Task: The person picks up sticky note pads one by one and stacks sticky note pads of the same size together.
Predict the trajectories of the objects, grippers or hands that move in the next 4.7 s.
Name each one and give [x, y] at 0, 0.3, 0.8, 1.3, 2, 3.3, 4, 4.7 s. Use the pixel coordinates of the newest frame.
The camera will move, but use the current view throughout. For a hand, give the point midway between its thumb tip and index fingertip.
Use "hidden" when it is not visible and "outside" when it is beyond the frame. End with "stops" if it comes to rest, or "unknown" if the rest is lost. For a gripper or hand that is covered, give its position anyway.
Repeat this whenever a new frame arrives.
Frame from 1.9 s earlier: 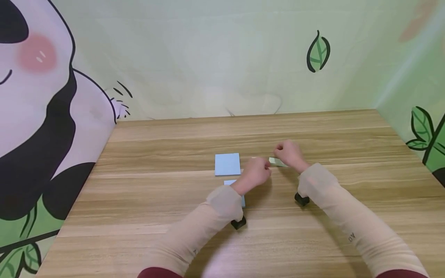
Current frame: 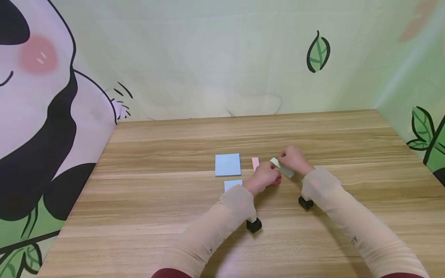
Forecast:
narrow light green sticky note pad: [282, 168] [282, 169] [281, 171] [282, 172] [281, 171] [281, 172] [279, 172] [267, 167]
left hand: [272, 171] [270, 172] [270, 173] [270, 174] [270, 174] [265, 177] [256, 170] [247, 171]
right hand: [275, 159] [276, 161] [277, 163] [277, 164] [276, 164] [270, 168] [270, 168] [260, 164]

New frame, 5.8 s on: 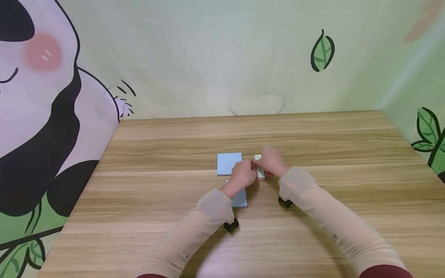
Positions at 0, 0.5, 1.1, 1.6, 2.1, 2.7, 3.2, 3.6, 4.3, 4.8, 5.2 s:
right hand: [253, 163] [253, 163] [261, 159] [259, 161] [259, 162] [259, 162] [259, 163] [258, 163] [260, 168] [259, 169] [258, 178]

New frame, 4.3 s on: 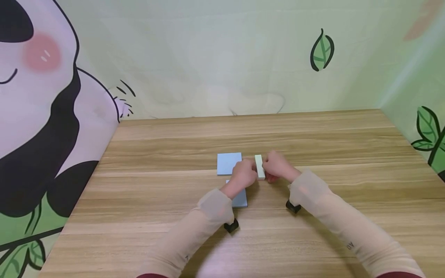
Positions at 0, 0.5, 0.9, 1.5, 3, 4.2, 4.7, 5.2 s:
right hand: [260, 167] [259, 168] [258, 178] [259, 177] [260, 160] [257, 160] [257, 166] [256, 165]

